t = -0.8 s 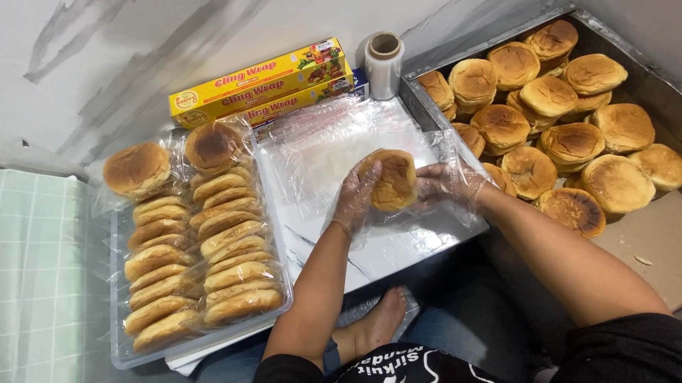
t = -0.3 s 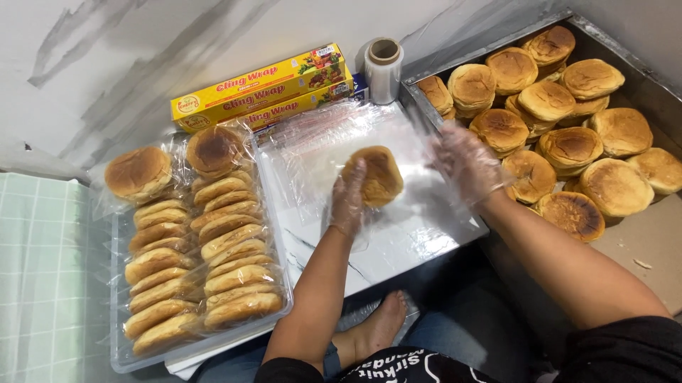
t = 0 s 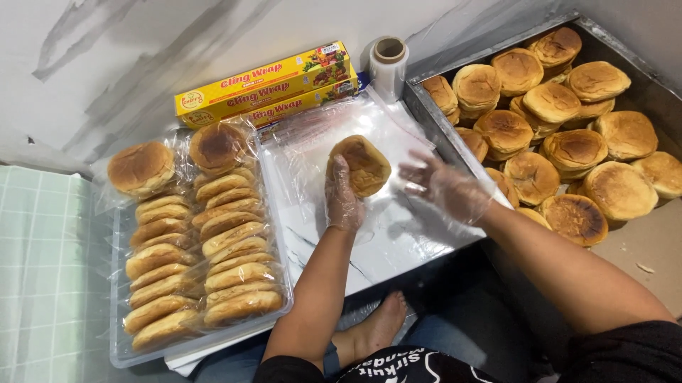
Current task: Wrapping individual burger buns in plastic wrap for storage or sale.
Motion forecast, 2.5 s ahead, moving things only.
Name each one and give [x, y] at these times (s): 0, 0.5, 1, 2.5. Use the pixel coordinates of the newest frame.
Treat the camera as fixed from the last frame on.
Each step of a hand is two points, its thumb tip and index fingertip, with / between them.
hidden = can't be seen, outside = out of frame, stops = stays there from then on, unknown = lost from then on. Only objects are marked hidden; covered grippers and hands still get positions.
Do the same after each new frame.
burger bun in clear plastic wrapper: [360, 166] [405, 174] [407, 187] [415, 184]
left hand: [338, 155]/[340, 146] [373, 161]/[367, 151] [376, 162]/[381, 159] [366, 159]/[382, 170]
right hand: [423, 151]/[411, 149] [444, 145]/[429, 140] [423, 153]/[414, 155] [451, 144]/[455, 121]

